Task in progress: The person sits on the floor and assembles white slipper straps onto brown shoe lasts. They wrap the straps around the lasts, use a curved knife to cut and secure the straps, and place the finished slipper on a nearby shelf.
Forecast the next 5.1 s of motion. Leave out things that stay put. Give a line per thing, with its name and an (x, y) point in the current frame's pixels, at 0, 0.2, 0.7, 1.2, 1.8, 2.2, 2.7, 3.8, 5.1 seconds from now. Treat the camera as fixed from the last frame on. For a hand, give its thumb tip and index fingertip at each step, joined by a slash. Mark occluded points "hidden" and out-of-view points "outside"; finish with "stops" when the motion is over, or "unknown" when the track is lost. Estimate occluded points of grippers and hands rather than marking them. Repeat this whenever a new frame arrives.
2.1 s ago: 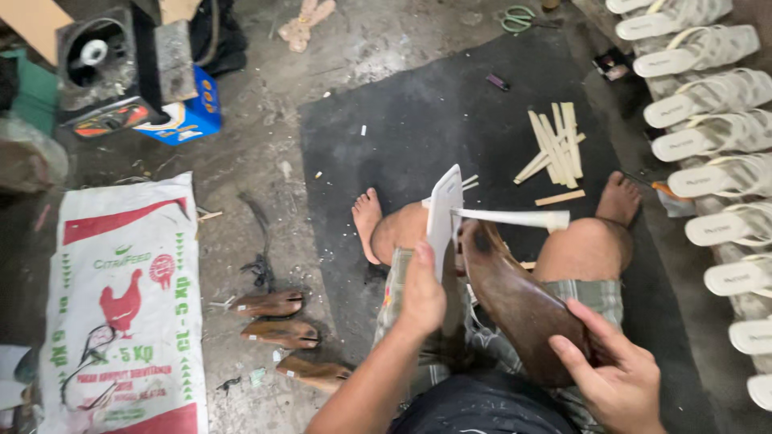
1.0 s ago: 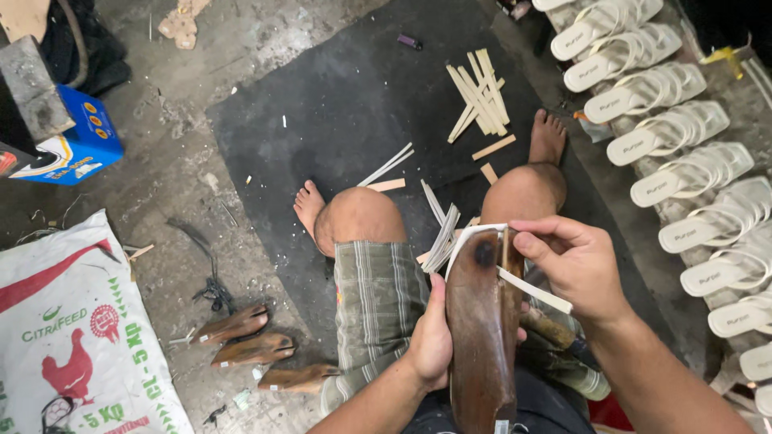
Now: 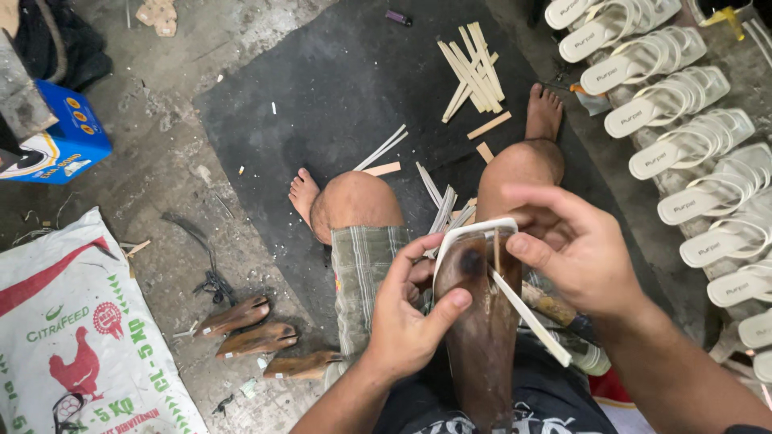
brown wooden shoe last: (480, 325) (477, 326) (481, 327) (488, 324) (507, 325) (514, 329) (539, 347) (425, 234) (417, 236)
white slipper insole with toe strap: (449, 247) (446, 241) (462, 230) (458, 252) (469, 302) (475, 300) (512, 319) (407, 202) (394, 209)
wide white strap: hidden hidden hidden hidden hidden hidden hidden (470, 61) (441, 96)
left hand: (468, 295)/(441, 237) (465, 290)/(431, 232) (468, 283)/(448, 285) (464, 278)/(448, 282) (452, 262)/(459, 263) (456, 260)/(470, 261) (513, 296)/(583, 262) (421, 238)/(415, 227) (413, 242)/(406, 233)
right hand: (517, 241)/(504, 206) (510, 240)/(487, 218) (518, 239)/(499, 224) (522, 244)/(511, 216) (556, 232)/(552, 205) (564, 231)/(555, 207) (588, 271)/(566, 244) (460, 80)/(466, 81) (463, 121)/(450, 111)

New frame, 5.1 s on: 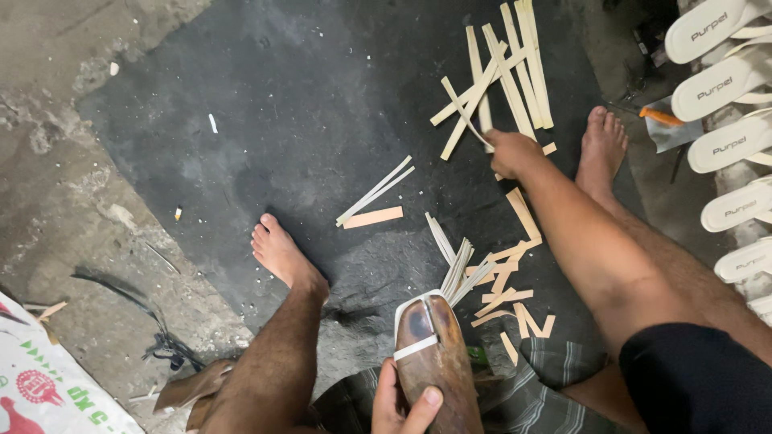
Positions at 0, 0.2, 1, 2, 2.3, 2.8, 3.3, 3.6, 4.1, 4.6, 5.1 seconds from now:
brown wooden shoe last: (437, 368) (452, 384) outside outside outside outside outside outside outside outside outside
white slipper insole with toe strap: (402, 313) (415, 319) outside outside outside outside outside outside outside outside outside
wide white strap: (466, 115) (469, 104) outside outside outside outside outside outside outside outside outside
left hand: (434, 390)/(419, 348) (451, 407)/(434, 356) outside outside outside outside outside outside outside outside outside
right hand: (494, 157)/(474, 132) (484, 147)/(487, 149) outside outside outside outside outside outside outside outside outside

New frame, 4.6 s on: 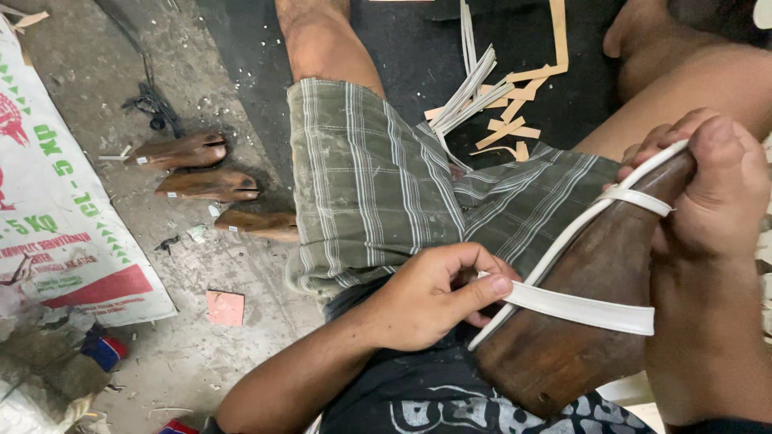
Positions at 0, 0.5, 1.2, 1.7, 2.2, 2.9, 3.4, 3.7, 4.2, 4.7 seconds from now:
brown wooden shoe last: (585, 283) (605, 379) (535, 253) (506, 232) (471, 142) (468, 119) (502, 216) (488, 246) (515, 251) (519, 265)
white slipper insole with toe strap: (561, 241) (618, 314) (543, 146) (503, 123) (458, 75) (452, 42) (509, 86) (483, 110) (522, 109) (531, 119)
wide white strap: (579, 310) (593, 389) (522, 288) (497, 253) (469, 171) (464, 165) (489, 256) (479, 285) (504, 288) (506, 314)
thin white strap: outside outside outside outside outside (453, 22) (476, 68) (537, 83) (662, 112) (477, 228)
thin white strap: outside outside outside outside outside (448, 40) (463, 72) (433, 51) stops
left hand: (501, 281)/(507, 289) (521, 356)/(528, 306) (472, 209)/(545, 245) (495, 203)/(502, 175) (469, 128)/(463, 125) (461, 118)/(458, 79) (498, 212)/(506, 161) (490, 240)/(494, 173) (523, 250)/(519, 157) (531, 233)/(523, 181)
right hand: (714, 136)/(673, 169) outside/(763, 257) (676, 73)/(600, 104) (564, 55)/(533, 89) outside (432, 5)/(435, 5) (502, 83)/(503, 84) outside (676, 226)/(690, 194) (585, 239)/(586, 217)

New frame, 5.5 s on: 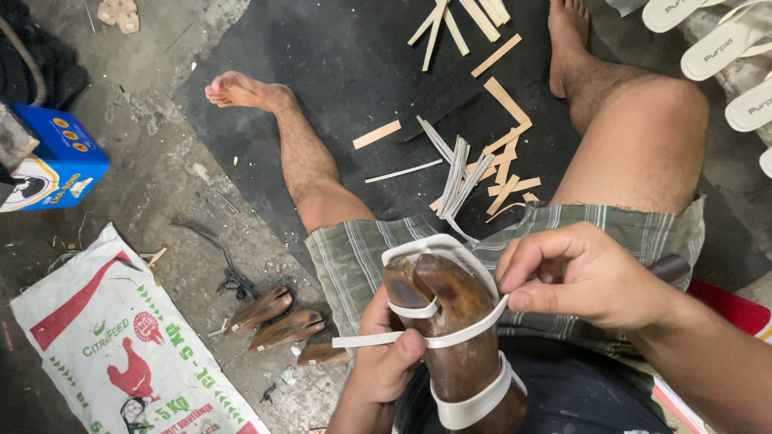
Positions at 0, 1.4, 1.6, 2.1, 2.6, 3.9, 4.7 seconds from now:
brown wooden shoe last: (461, 344) (483, 350) (502, 323) (547, 318) (606, 367) (416, 232) (462, 286)
white slipper insole with toe strap: (464, 257) (473, 268) (468, 231) (507, 277) (592, 314) (393, 183) (423, 195)
wide white strap: (476, 405) (498, 423) (509, 388) (551, 349) (569, 403) (420, 258) (482, 336)
thin white strap: (440, 340) (459, 367) (464, 328) (526, 287) (612, 357) (409, 217) (450, 271)
thin white strap: (404, 171) (404, 171) (404, 171) (404, 171) (404, 171) (373, 174) (518, 299)
left hand: (410, 339)/(426, 271) (486, 374)/(471, 290) (512, 327)/(467, 258) (475, 275)/(487, 278) (551, 316)/(607, 277) (407, 238)/(414, 213) (467, 302)/(443, 248)
right hand: (517, 302)/(510, 293) (532, 353)/(487, 303) (552, 298)/(499, 241) (592, 167)/(567, 184) (714, 227)/(636, 228) (373, 170)/(373, 163) (550, 300)/(553, 290)

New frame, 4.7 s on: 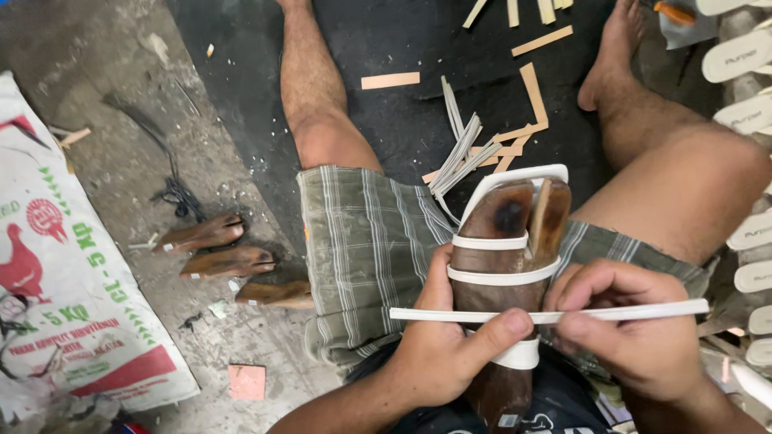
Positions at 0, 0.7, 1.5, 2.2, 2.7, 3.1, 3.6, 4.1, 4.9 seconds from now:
brown wooden shoe last: (507, 295) (476, 318) (450, 376) (563, 337) (586, 340) (521, 322) (439, 300) (420, 242) hidden
white slipper insole with toe strap: (492, 183) (519, 224) (453, 327) (544, 264) (562, 294) (646, 400) (503, 272) (448, 211) (470, 175)
wide white strap: (519, 354) (478, 365) outside (564, 376) (584, 373) outside (466, 328) (393, 240) (448, 186)
thin white strap: (503, 277) (479, 291) (452, 402) (569, 303) (601, 302) (706, 418) (465, 265) (454, 230) (499, 189)
thin white strap: (543, 316) (466, 321) (443, 427) (550, 331) (588, 333) (657, 422) (456, 285) (434, 193) (476, 188)
cobbler's hammer with curved head: (641, 382) (641, 382) (641, 382) (641, 382) (630, 359) (625, 346) (619, 334) (579, 270) (563, 176)
left hand: (522, 320)/(485, 245) (449, 320)/(456, 254) (415, 408)/(466, 322) (527, 327)/(509, 309) (520, 309)/(528, 316) (609, 425)/(649, 370) (486, 352)/(467, 250) (429, 246)/(418, 185) (409, 164)/(384, 137)
right hand: (569, 324)/(574, 315) (541, 322)/(537, 311) (500, 376)/(486, 361) (640, 196)/(605, 210) (710, 194)/(656, 218) outside (602, 364)/(647, 345) (568, 302)/(557, 284) (584, 234)/(587, 180)

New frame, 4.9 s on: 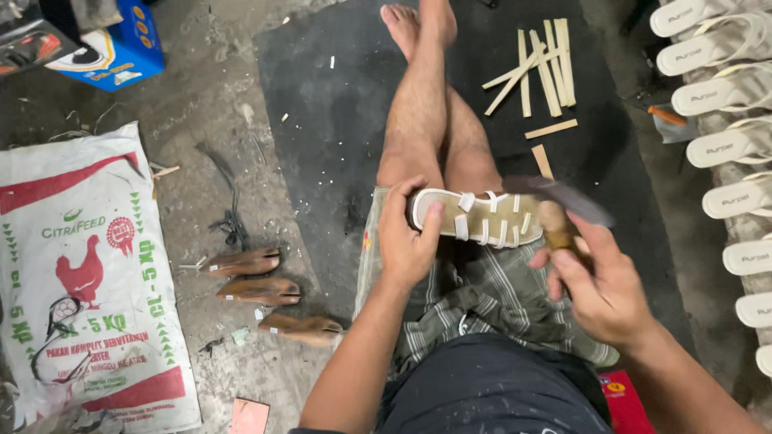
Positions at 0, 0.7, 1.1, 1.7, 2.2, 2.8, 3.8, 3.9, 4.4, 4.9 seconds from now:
brown wooden shoe last: hidden hidden hidden hidden hidden hidden hidden hidden (439, 215) (460, 214)
white slipper insole with toe strap: (480, 218) (470, 213) (473, 206) (474, 209) (475, 213) (476, 213) (475, 219) (470, 216) (460, 228) (468, 230)
wide white strap: (462, 225) (446, 225) (449, 224) (451, 217) (452, 221) (453, 222) (452, 226) (447, 225) (441, 218) (449, 222)
thin white strap: (503, 230) hidden hidden (482, 195) (499, 227) (499, 229) (498, 231) (494, 229) (496, 212) (504, 206)
thin white strap: (485, 230) (481, 206) (479, 193) (477, 230) (478, 226) (479, 227) (477, 231) (473, 228) (470, 216) (477, 216)
cobbler's hammer with curved head: (557, 227) (472, 221) (482, 225) (506, 239) (559, 255) (592, 246) (544, 232) (589, 256) (538, 295) hidden
left hand: (432, 205)/(415, 185) (422, 195)/(408, 187) (425, 180)/(411, 175) (426, 190)/(413, 183) (427, 190)/(412, 184) (426, 190)/(413, 184) (426, 199)/(413, 191) (416, 199)/(405, 191) (399, 222)/(401, 215) (415, 236)/(407, 228)
right hand: (572, 269)/(573, 226) (506, 265)/(501, 230) (501, 268)/(497, 232) (544, 283)/(534, 262) (537, 291)/(547, 249) (571, 288)/(594, 248) (550, 282)/(548, 239) (568, 304)/(572, 263) (563, 211)/(565, 210) (519, 131)/(518, 124)

